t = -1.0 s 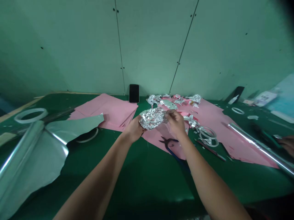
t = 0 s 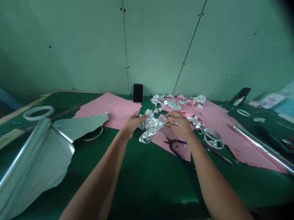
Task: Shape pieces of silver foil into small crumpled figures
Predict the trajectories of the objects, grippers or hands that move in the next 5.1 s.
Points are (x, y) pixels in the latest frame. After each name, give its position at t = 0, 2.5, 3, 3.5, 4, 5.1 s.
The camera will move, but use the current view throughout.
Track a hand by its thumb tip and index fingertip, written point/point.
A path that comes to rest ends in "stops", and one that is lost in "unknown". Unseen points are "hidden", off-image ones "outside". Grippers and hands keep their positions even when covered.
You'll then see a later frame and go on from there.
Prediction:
crumpled silver foil figure: (151, 126) (148, 125) (153, 121) (158, 111) (159, 106) (158, 118)
left hand: (146, 114)/(144, 115) (143, 109)/(143, 112) (144, 108)/(144, 111) (145, 108)/(147, 112) (148, 114)/(147, 111) (138, 111)/(138, 108)
right hand: (165, 123)/(163, 124) (163, 125)/(160, 127) (170, 115)/(168, 115) (174, 101)/(174, 108) (172, 96)/(171, 101) (166, 108)/(167, 111)

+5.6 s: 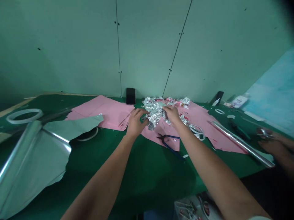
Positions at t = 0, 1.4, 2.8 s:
crumpled silver foil figure: (154, 112) (162, 118) (161, 118)
left hand: (146, 120)/(150, 115) (155, 121)/(155, 118) (162, 123)/(161, 123)
right hand: (162, 106)/(163, 111) (169, 110)/(169, 111) (169, 110)/(167, 112)

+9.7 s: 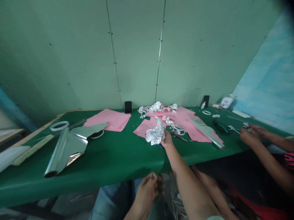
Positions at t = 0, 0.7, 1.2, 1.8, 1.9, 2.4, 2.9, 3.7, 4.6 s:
crumpled silver foil figure: (156, 133) (156, 133) (150, 131) (142, 128) (144, 127) (144, 129) (142, 129) (142, 130) (140, 131)
left hand: (159, 175)/(157, 180) (145, 165)/(128, 156) (138, 144)/(134, 143) (134, 130)/(133, 129) (135, 131)/(133, 130) (132, 131)/(131, 127) (132, 130)/(132, 129) (132, 133)/(134, 131) (133, 133)/(134, 130)

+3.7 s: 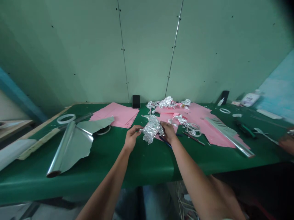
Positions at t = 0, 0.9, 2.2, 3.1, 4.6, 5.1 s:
crumpled silver foil figure: (152, 128) (150, 130) (152, 126) (148, 122) (150, 121) (149, 127)
left hand: (141, 132)/(143, 129) (142, 132)/(143, 128) (138, 126)/(137, 126) (140, 128)/(137, 129) (141, 131)/(139, 130) (139, 126)/(142, 126)

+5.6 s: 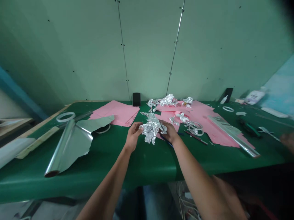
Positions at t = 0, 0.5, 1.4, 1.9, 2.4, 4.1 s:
crumpled silver foil figure: (152, 128) (146, 120) (142, 126) (142, 126) (146, 126) (140, 128)
foil roll with wide torn sheet: (68, 144) (68, 144) (68, 144) (68, 144) (68, 144) (96, 147)
left hand: (143, 128)/(142, 126) (130, 127)/(128, 126) (130, 126)/(128, 120) (128, 114)/(128, 113) (147, 118)/(147, 118) (81, 147)/(84, 142)
right hand: (159, 122)/(156, 122) (157, 112)/(155, 110) (153, 112)/(151, 110) (154, 118)/(153, 117) (152, 120)/(151, 119) (112, 144)/(105, 142)

